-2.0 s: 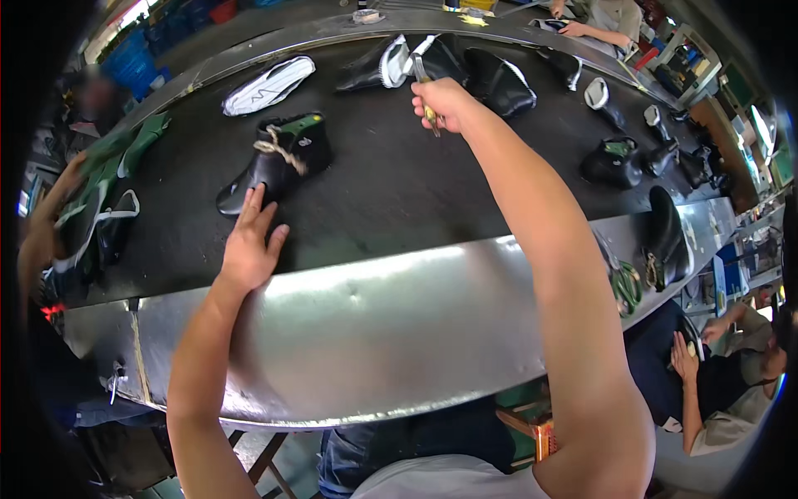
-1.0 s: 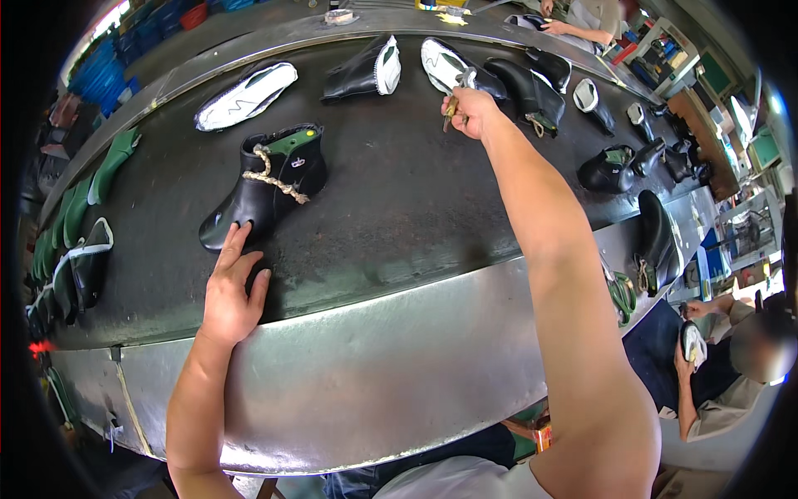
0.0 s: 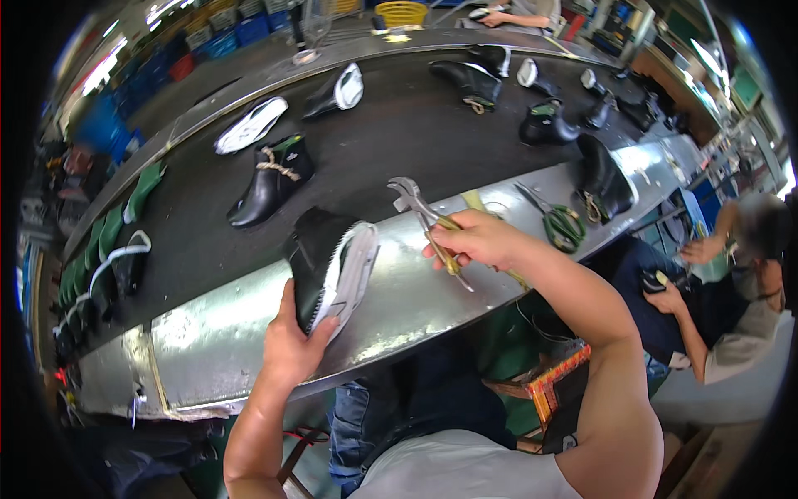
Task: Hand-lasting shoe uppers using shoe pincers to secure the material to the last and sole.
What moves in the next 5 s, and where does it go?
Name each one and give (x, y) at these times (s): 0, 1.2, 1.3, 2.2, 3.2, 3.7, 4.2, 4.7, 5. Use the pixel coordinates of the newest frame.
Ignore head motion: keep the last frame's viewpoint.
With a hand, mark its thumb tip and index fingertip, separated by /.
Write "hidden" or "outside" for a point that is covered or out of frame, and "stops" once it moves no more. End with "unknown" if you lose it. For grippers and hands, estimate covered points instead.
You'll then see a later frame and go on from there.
metal shoe pincers with yellowish handles: (428, 222) (452, 125) (462, 124) (434, 98) (408, 383) (456, 465) (424, 430) (410, 404) (416, 392)
black lasted boot with white insole: (332, 269) (305, 283) (304, 285) (288, 296) (280, 325) stops
black lasted boot with white insole: (469, 82) (469, 82) (469, 82) (425, 68) (280, 405) (381, 497) (387, 487) (394, 475) (400, 472)
left hand: (332, 321)/(288, 280) (298, 347)/(264, 302) (297, 344)/(264, 302) (289, 365)/(249, 319) (336, 467)/(175, 393) (388, 453)/(379, 426) (379, 457)/(380, 411) (373, 446)/(374, 402) (398, 442)/(373, 423)
right hand: (433, 233)/(430, 249) (456, 145)/(461, 147) (465, 143)/(470, 145) (428, 96)/(429, 101) (408, 399)/(391, 380) (471, 482)/(464, 477) (419, 461)/(426, 442) (412, 435)/(414, 417) (422, 419)/(423, 397)

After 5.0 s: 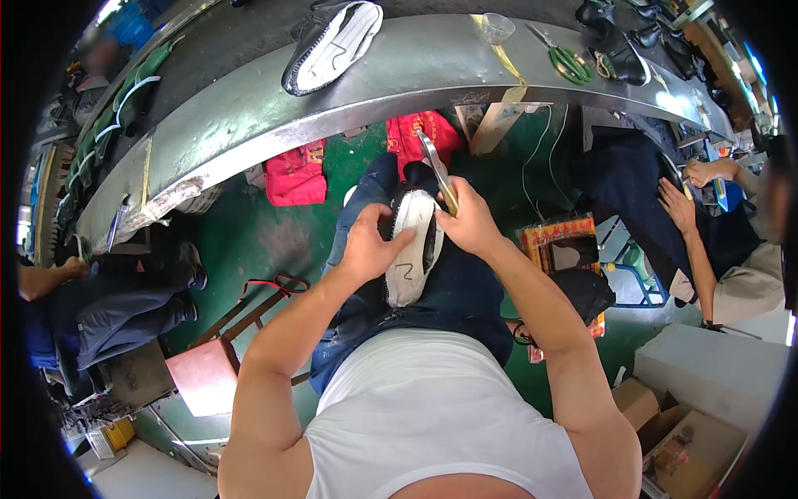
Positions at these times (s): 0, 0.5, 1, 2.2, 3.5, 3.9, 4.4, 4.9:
metal shoe pincers with yellowish handles: (439, 175) (426, 167) (428, 170) (433, 252) (426, 254) (417, 243) (429, 240) (434, 259)
black lasted boot with white insole: (410, 246) (405, 241) (406, 241) (407, 244) (398, 256) stops
left hand: (409, 234)/(386, 210) (389, 219)/(379, 219) (387, 206)/(386, 192) (399, 199)/(407, 189) (386, 214)/(388, 195) (383, 215)/(387, 196) (394, 206)/(398, 192) (390, 210)/(394, 197)
right hand: (440, 210)/(446, 182) (429, 198)/(433, 177) (428, 199)/(436, 181) (429, 264)/(418, 264) (425, 270)/(416, 271) (416, 258)/(421, 259) (425, 251)/(426, 259) (439, 274)/(445, 274)

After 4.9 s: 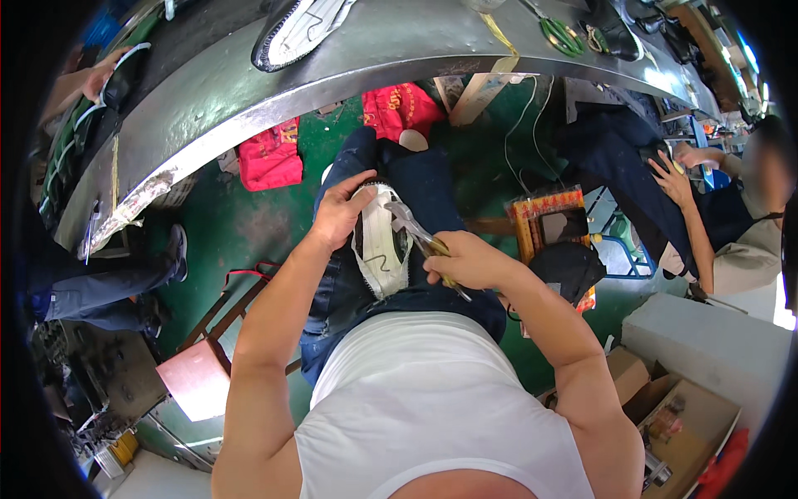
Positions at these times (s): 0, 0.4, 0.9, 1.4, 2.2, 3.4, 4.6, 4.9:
metal shoe pincers with yellowish handles: (423, 240) (432, 209) (464, 227) (468, 234) (446, 245) (443, 250) (455, 242) (453, 222)
black lasted boot with white insole: (380, 240) (388, 234) (393, 222) (399, 236) (411, 233) (419, 231) stops
left hand: (374, 189)/(377, 175) (371, 227)/(364, 204) (381, 269)/(362, 202) (412, 214)/(402, 178) (395, 220)/(389, 213) (393, 249)/(392, 245) (418, 243)/(397, 190) (420, 237)/(391, 190)
right hand: (429, 255)/(435, 254) (435, 236)/(433, 234) (459, 244)/(454, 240) (466, 254)/(463, 250) (456, 262)/(447, 266) (464, 272)/(460, 246) (468, 256)/(462, 241) (464, 233)/(464, 218)

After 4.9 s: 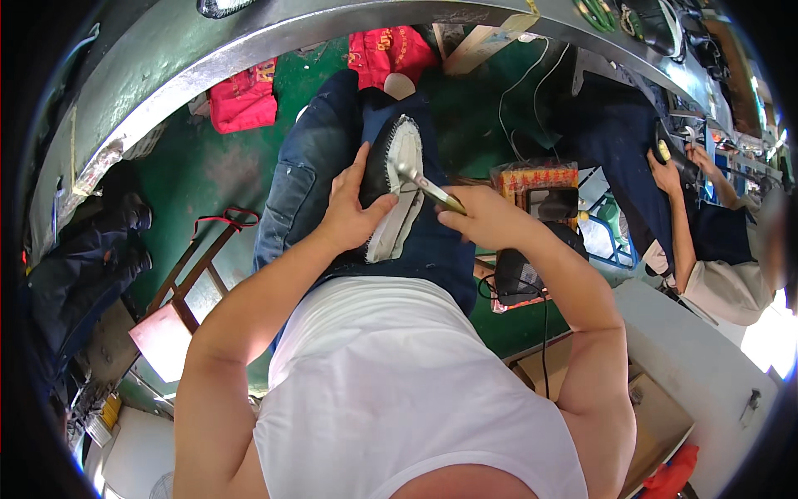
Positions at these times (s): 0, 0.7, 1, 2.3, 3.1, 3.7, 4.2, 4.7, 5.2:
metal shoe pincers with yellowish handles: (431, 190) (443, 167) (426, 157) (460, 202) (409, 216) (395, 207) (392, 176) (393, 140) (393, 186)
black lasted boot with white insole: (393, 188) (394, 183) (391, 185) (375, 158) (376, 176) (378, 175) (376, 174) (374, 179) (370, 176)
left hand: (393, 202)/(365, 146) (388, 191)/(398, 153) (389, 198)/(402, 162) (297, 119)/(361, 111) (381, 217)/(347, 177) (335, 170)/(345, 168) (346, 180)/(340, 160) (369, 194)/(364, 154) (360, 198)/(334, 173)
right hand: (442, 204)/(444, 186) (443, 182)/(436, 193) (426, 166)/(434, 188) (469, 202)/(447, 217) (431, 238)/(424, 203) (408, 228)/(413, 211) (411, 199)/(417, 183) (403, 170)/(414, 171) (399, 199)/(416, 204)

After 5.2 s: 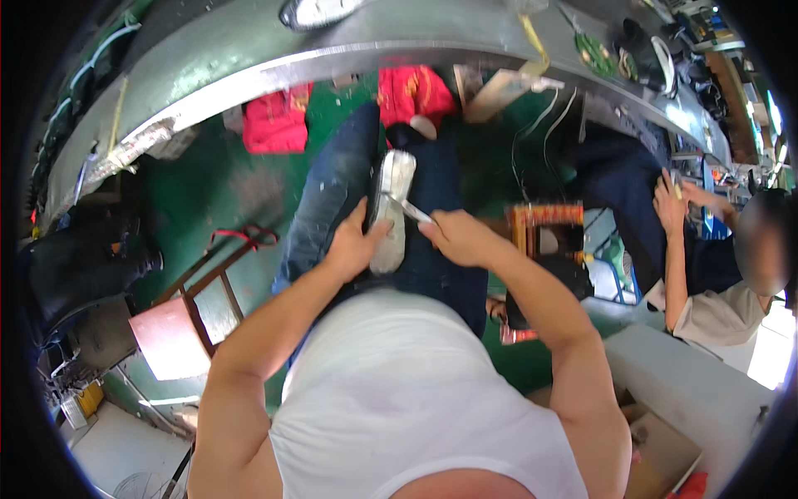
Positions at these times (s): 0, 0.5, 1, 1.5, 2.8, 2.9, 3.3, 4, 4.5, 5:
metal shoe pincers with yellowish handles: (416, 213) (444, 208) (440, 206) (440, 204) (426, 204) (425, 201) (421, 195) (421, 202) (418, 183) (419, 208)
black lasted boot with white insole: (322, 11) (322, 11) (322, 11) (344, 7) (387, 221) stops
black lasted boot with white insole: (391, 210) (187, 110) outside outside stops
left hand: (385, 222)/(362, 199) (151, 128)/(172, 111) outside outside (384, 178)/(384, 152) (386, 176)/(385, 150) (386, 167)/(390, 143) (376, 175)/(382, 147) (363, 177)/(389, 144) (387, 179)/(398, 147)
right hand: (422, 224)/(435, 233) (450, 213)/(437, 229) (448, 208)/(434, 228) (448, 204)/(433, 224) (423, 229)/(424, 236) (421, 226)/(425, 235) (418, 215)/(420, 216) (420, 226)/(428, 228) (432, 207)/(436, 197) (430, 240)/(442, 233)

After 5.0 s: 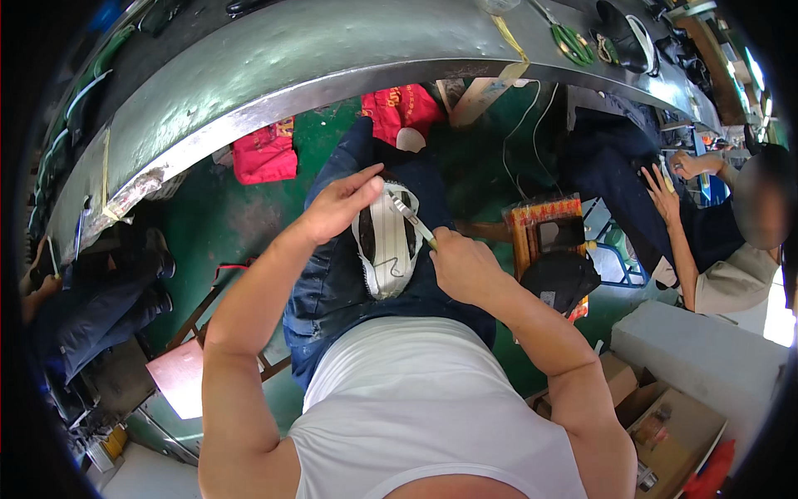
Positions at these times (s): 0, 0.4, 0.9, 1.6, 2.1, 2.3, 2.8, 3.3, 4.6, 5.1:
metal shoe pincers with yellowish handles: (418, 225) (408, 199) (431, 259) (419, 239) (484, 234) (452, 258) (428, 264) (676, 140) (431, 249) (416, 255)
black lasted boot with white insole: (387, 240) (388, 240) (398, 226) (409, 220) (382, 226) (375, 227) (378, 235) (372, 223) (405, 229) (403, 223)
left hand: (382, 201)/(388, 166) (386, 197)/(383, 174) (377, 258)/(362, 212) (401, 254)/(373, 217) (364, 255)/(361, 190) (360, 255)/(360, 202) (362, 262)/(365, 212) (358, 244)/(354, 196) (406, 278)/(362, 225) (362, 224)/(362, 217)
right hand: (432, 256)/(444, 246) (415, 227)/(425, 225) (452, 286)/(447, 265) (454, 259)/(454, 253) (493, 272)/(488, 260) (476, 286)/(471, 274) (460, 282)/(475, 273) (673, 154)/(658, 143) (462, 266)/(453, 234) (433, 275)/(433, 261)

